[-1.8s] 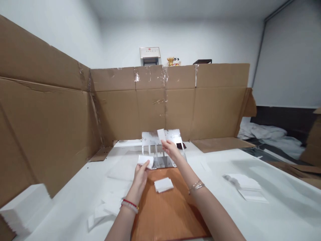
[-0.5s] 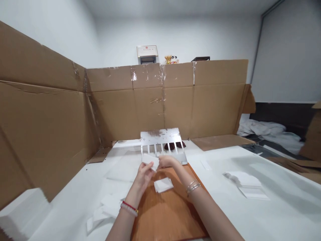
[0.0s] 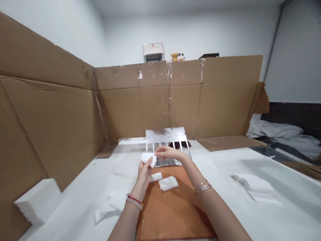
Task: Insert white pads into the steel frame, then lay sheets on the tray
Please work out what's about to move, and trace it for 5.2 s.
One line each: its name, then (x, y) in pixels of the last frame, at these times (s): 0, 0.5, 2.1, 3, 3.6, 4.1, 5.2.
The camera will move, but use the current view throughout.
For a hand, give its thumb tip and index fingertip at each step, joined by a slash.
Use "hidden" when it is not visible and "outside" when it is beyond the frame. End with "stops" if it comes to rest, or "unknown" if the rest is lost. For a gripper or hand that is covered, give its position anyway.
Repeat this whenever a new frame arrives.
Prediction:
white rectangular pad: hidden hidden hidden hidden (164, 133) (164, 134) (166, 127)

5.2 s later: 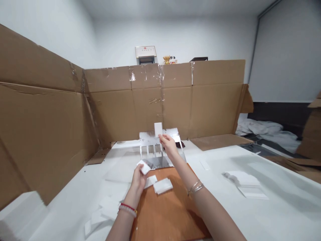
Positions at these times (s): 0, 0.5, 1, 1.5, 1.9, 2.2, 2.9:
white rectangular pad: (159, 129) (157, 126) (170, 130) (187, 148) (203, 164) stops
white rectangular pad: hidden hidden hidden hidden hidden (147, 144) (158, 128)
right hand: (158, 134)/(160, 136) (157, 131)/(159, 134) (172, 132)/(173, 135) (186, 149)/(188, 149) (146, 167)/(151, 166) (150, 150)/(153, 152) (159, 134)/(161, 137)

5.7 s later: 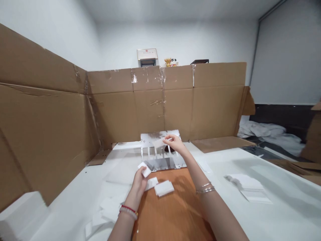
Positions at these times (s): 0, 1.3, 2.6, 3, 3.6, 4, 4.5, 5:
white rectangular pad: (159, 143) (161, 139) (160, 134) stops
right hand: (163, 140)/(165, 141) (158, 143)/(159, 141) (159, 139)/(159, 137) (159, 139)/(159, 138) (160, 138)/(160, 138) (160, 138)/(162, 138) (167, 128)/(163, 136) (170, 126)/(163, 136)

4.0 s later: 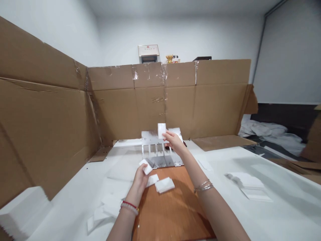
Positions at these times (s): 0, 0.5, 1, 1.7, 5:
small stack of white pads: (146, 166) (146, 166) (145, 166) (146, 166) (140, 163)
white rectangular pad: (161, 131) (162, 130) (162, 131) (162, 131) (152, 180)
left hand: (145, 159)/(147, 159) (145, 159)/(147, 159) (144, 158)/(147, 159) (144, 158)/(147, 158) (136, 157)/(137, 157)
right hand: (161, 135)/(163, 135) (168, 126)/(164, 134) (171, 123)/(164, 133) (171, 124)/(164, 134) (146, 162)/(148, 165)

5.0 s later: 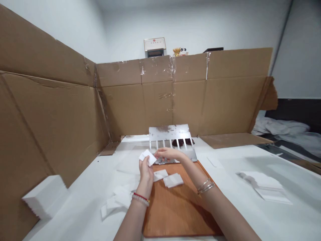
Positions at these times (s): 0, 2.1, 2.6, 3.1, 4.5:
right hand: (154, 157)/(156, 160) (168, 130)/(170, 131) stops

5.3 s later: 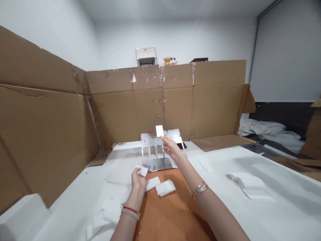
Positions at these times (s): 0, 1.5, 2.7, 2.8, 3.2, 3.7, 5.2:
white rectangular pad: (160, 131) (205, 165) stops
white rectangular pad: hidden (147, 168) (158, 134) (158, 133) (159, 133) (155, 144) (151, 186)
right hand: (159, 137)/(161, 138) (186, 152)/(188, 152) (157, 139)/(160, 144) (157, 139)/(161, 144) (158, 138)/(162, 143) (155, 151)/(159, 154) (170, 197)/(166, 187)

